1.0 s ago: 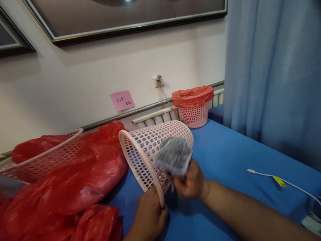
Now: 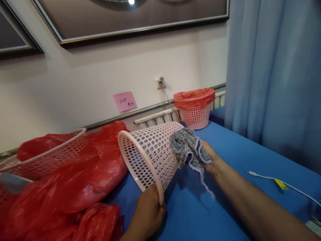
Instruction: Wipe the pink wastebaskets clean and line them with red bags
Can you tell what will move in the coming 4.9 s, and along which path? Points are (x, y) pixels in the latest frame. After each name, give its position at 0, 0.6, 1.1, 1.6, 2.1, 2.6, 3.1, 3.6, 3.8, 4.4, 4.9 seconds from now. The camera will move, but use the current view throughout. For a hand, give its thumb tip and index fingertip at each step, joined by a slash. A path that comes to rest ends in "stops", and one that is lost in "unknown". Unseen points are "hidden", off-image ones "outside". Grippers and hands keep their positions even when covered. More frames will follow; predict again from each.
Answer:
pink perforated wastebasket: (152, 156) (150, 156) (153, 157) (159, 151) (159, 152) (159, 153) (151, 156) (151, 156) (151, 153) (156, 148) (157, 152)
grey speckled cleaning cloth: (178, 154) (178, 146) (173, 153) (195, 137) (162, 173) (163, 173) (171, 162) (190, 139) (166, 171) (168, 169) (188, 138)
left hand: (158, 207)/(166, 198) (157, 206)/(166, 189) (161, 206)/(172, 191) (156, 201)/(167, 182) unknown

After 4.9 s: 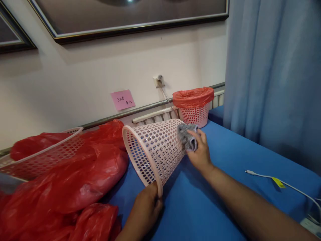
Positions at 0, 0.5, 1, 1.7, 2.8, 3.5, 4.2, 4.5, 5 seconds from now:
pink perforated wastebasket: (155, 151) (156, 153) (146, 158) (155, 152) (157, 147) (154, 151) (152, 152) (150, 151) (156, 152)
grey speckled cleaning cloth: (187, 137) (192, 135) (165, 170) (164, 164) (165, 172) (175, 150) (186, 139) (179, 144) (195, 135)
left hand: (158, 200)/(167, 194) (163, 202)/(173, 187) (144, 187)/(155, 176) (157, 195)/(163, 185) (165, 191)/(172, 179) (149, 185)/(155, 175) (162, 190)/(166, 177) (161, 192)/(166, 180) (164, 194)/(171, 188)
right hand: (188, 148)/(187, 134) (191, 144)/(189, 132) (170, 186)/(161, 175) (172, 181)/(166, 164) (173, 184)/(165, 166) (180, 161)/(176, 146) (187, 147)/(186, 135) (181, 158)/(179, 143) (192, 139)/(195, 129)

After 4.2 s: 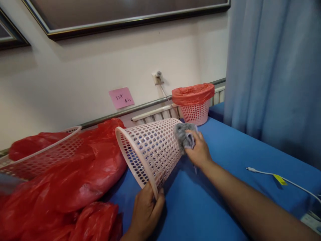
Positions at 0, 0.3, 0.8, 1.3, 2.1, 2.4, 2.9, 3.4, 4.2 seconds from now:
pink perforated wastebasket: (150, 151) (149, 150) (155, 151) (153, 151) (151, 151) (151, 153) (150, 149) (154, 145) (150, 151)
grey speckled cleaning cloth: (185, 137) (178, 143) (195, 133) (160, 174) (173, 149) (193, 134) (185, 138) (161, 174) (183, 140)
left hand: (161, 189)/(165, 176) (160, 191)/(165, 179) (163, 193)/(170, 186) unknown
right hand: (186, 146)/(185, 133) (180, 157)/(178, 142) (192, 136)/(194, 127) (167, 194)/(159, 175) (178, 163)/(176, 146) (191, 138)/(193, 129) (185, 146)/(184, 133) (163, 199)/(158, 177) (182, 150)/(183, 136)

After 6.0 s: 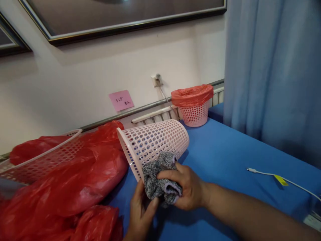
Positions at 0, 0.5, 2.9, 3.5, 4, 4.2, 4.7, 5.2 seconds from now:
pink perforated wastebasket: (151, 147) (149, 159) (151, 152) (147, 159) (149, 155) (150, 157) (152, 156) (153, 153)
grey speckled cleaning cloth: (161, 178) (189, 139) (166, 175) (188, 140) (167, 187) (183, 146) (174, 159) (170, 169)
left hand: (157, 195)/(153, 174) (164, 194)/(159, 179) (170, 201)/(166, 177) (161, 198)/(163, 178) (171, 207)/(171, 186) (169, 198)/(173, 176) (168, 196)/(176, 181) (169, 194)/(176, 182)
right hand: (164, 203)/(156, 181) (190, 142)/(191, 133) (169, 197)/(162, 173) (189, 144)/(189, 135) (171, 220)/(164, 189) (185, 150)/(185, 137) (179, 170)/(176, 150) (173, 186)/(169, 164)

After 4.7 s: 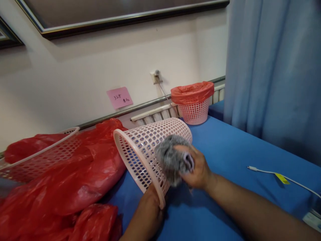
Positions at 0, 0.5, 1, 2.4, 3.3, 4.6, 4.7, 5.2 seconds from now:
pink perforated wastebasket: (151, 155) (152, 152) (149, 156) (156, 149) (150, 153) (150, 156) (149, 156) (147, 153)
grey speckled cleaning cloth: (174, 159) (169, 169) (186, 141) (167, 167) (189, 137) (178, 154) (185, 142) (164, 174)
left hand: (167, 196)/(176, 180) (168, 193)/(175, 181) (167, 196)/(174, 179) (167, 193)/(171, 181) (165, 190)/(168, 173) (173, 200)/(180, 181) (172, 200)/(178, 182) (167, 197)/(165, 181)
right hand: (179, 169)/(175, 149) (172, 186)/(168, 164) (186, 146)/(186, 135) (172, 183)/(167, 160) (187, 139)/(188, 132) (179, 162)/(178, 144) (183, 144)/(184, 136) (168, 195)/(162, 168)

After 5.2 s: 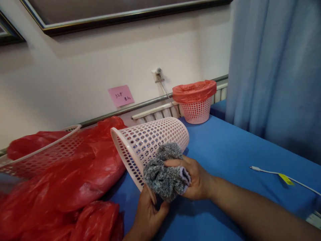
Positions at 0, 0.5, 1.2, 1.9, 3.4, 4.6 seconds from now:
pink perforated wastebasket: (148, 151) (147, 157) (151, 151) (152, 152) (154, 152) (147, 157)
grey speckled cleaning cloth: (166, 172) (181, 146) (182, 148) (187, 140) (187, 142) (184, 146)
left hand: (168, 195)/(166, 179) (149, 199)/(156, 180) (167, 192)/(170, 173) (166, 194)/(175, 170) (172, 184)/(177, 171) (170, 196)/(175, 179)
right hand: (170, 192)/(164, 166) (182, 152)/(180, 137) (181, 153)/(180, 138) (185, 143)/(186, 133) (185, 146)/(186, 133) (182, 152)/(181, 139)

